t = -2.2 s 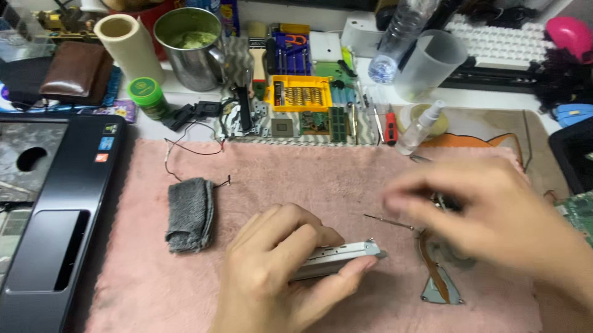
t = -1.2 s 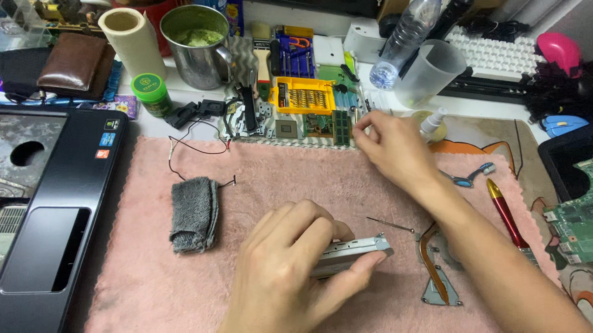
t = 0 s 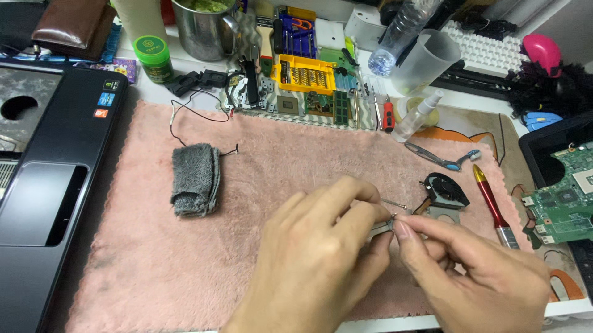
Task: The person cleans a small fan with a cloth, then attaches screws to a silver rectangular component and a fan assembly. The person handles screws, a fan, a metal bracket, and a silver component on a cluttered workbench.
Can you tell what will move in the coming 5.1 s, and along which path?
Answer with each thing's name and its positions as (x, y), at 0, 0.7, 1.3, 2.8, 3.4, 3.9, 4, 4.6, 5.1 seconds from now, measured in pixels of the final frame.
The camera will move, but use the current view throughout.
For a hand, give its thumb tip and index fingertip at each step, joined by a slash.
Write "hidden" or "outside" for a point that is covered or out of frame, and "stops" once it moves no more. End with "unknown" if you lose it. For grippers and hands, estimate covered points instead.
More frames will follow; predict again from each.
silver optical drive: (378, 230) (381, 231) (375, 226) (364, 228) stops
thin metal precision screwdriver: (395, 204) (395, 204) (395, 204) (389, 200) (402, 179) (443, 186) (439, 185) (431, 187) (424, 187)
tiny black screw: (393, 217) hidden hidden (389, 208) stops
left hand: (391, 232)/(381, 219) (388, 227)/(386, 221) (385, 231)/(378, 211) (393, 217)/(388, 208) (387, 221)/(383, 207) (387, 222)/(382, 207) (387, 222)/(377, 207) (386, 225)/(372, 212) (386, 226)/(379, 206)
right hand: (406, 217)/(413, 210) (415, 244)/(401, 222) (413, 237)/(399, 210) (394, 209)/(400, 207) (386, 187)/(385, 184) (424, 194)/(443, 180) (418, 192)/(437, 181) (408, 195)/(425, 177) (401, 199)/(417, 183)

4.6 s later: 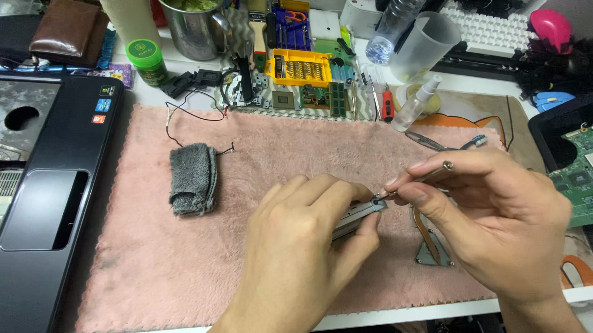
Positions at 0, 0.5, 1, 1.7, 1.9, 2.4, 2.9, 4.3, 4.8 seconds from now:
silver optical drive: (352, 220) (350, 221) (347, 223) (347, 223) (353, 226) (353, 224) (354, 223) (268, 233) (256, 223)
laptop fan with copper heatsink: (428, 231) (428, 231) (428, 231) (428, 231) (428, 231) (428, 231) (428, 231) (435, 203) (446, 199)
thin metal precision screwdriver: (417, 180) (414, 180) (406, 195) hidden hidden hidden hidden hidden hidden
left hand: (377, 220)/(361, 208) (376, 221)/(368, 201) (377, 220)/(369, 201) (376, 221)/(351, 185) (375, 224)/(355, 192) (374, 226)/(357, 184) (375, 224)/(359, 179) (289, 181)/(287, 177) (308, 177)/(308, 175)
right hand: (399, 189)/(416, 170) (391, 193)/(406, 176) (383, 191)/(459, 193) (384, 205)/(428, 188) (374, 205)/(425, 196) (386, 212)/(439, 200) (376, 204)/(435, 205) (459, 185)/(462, 195) (476, 187)/(469, 189)

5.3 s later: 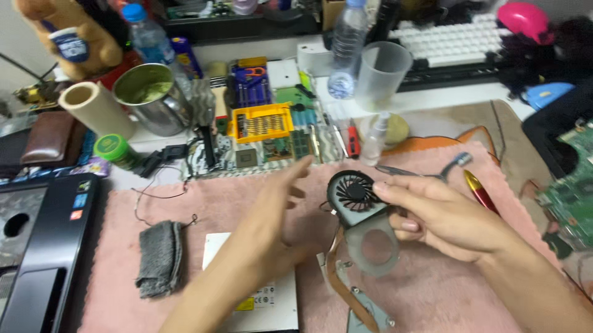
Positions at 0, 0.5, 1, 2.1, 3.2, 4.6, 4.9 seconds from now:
laptop fan with copper heatsink: (358, 220) (328, 214) (319, 215) (311, 221) (316, 225) (334, 229) (328, 219)
thin metal precision screwdriver: hidden hidden hidden hidden hidden (374, 204) (353, 187)
left hand: (324, 247)/(309, 158) (319, 232)/(315, 198) (295, 223)/(280, 163) (289, 220)/(301, 213) (294, 217)/(296, 223) (318, 234)/(315, 195) (306, 224)/(304, 190)
right hand: (377, 189)/(359, 189) (351, 199)/(347, 200) (351, 221)/(341, 202) (335, 260)/(329, 216) (334, 244)/(331, 219) (364, 217)/(352, 197) (358, 195)/(343, 170)

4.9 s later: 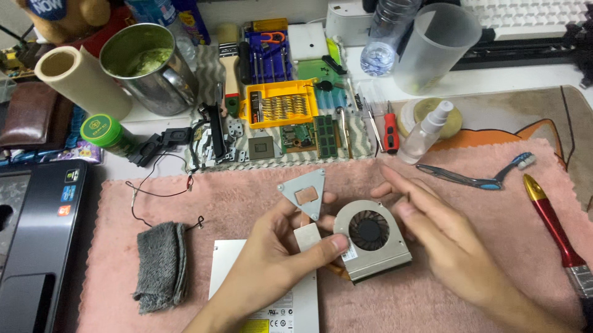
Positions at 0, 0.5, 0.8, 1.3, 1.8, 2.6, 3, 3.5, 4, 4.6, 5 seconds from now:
laptop fan with copper heatsink: (365, 237) (360, 240) (356, 242) (359, 248) (358, 244) (352, 240) (352, 244) (352, 244) (353, 241) (355, 255) (355, 258)
thin metal precision screwdriver: (394, 193) (380, 201) (408, 195) (418, 202) (423, 196) (352, 145) (359, 143) (353, 146) (413, 200) (408, 184) (404, 189)
left hand: (339, 243)/(334, 197) (336, 240)/(331, 202) (331, 226)/(327, 211) (341, 240)/(331, 221) (338, 235)/(333, 219) (338, 232)/(331, 209) (337, 233)/(332, 211) (337, 235)/(331, 213) (337, 231)/(329, 210) (337, 248)/(326, 224) (337, 252)/(322, 229)
right hand: (401, 205)/(380, 170) (380, 216)/(381, 208) (393, 198)/(379, 188) (404, 207)/(380, 222) (412, 199)/(391, 191) (346, 149)/(349, 148) (352, 151)/(356, 148) (346, 153)/(351, 149) (390, 213)/(387, 211) (405, 187)/(405, 175) (401, 193)/(399, 182)

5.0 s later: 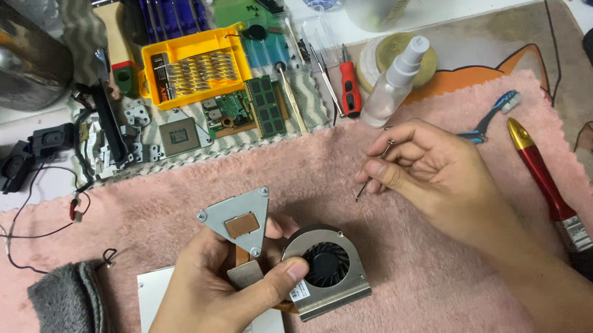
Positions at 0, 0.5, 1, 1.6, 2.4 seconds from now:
thin metal precision screwdriver: (374, 169) (371, 175) (370, 178) (378, 176) (388, 218)
tiny black screw: (357, 201) (357, 201) (353, 206) (358, 202) (338, 225)
left hand: (299, 267)/(279, 237) (297, 266)/(280, 234) (299, 268)/(283, 235) (298, 263)/(283, 230) (307, 253)/(288, 228)
right hand: (371, 175)/(367, 160) (368, 183)/(362, 167) (363, 186)/(361, 170) (376, 180)/(373, 171) (378, 216)/(391, 211)

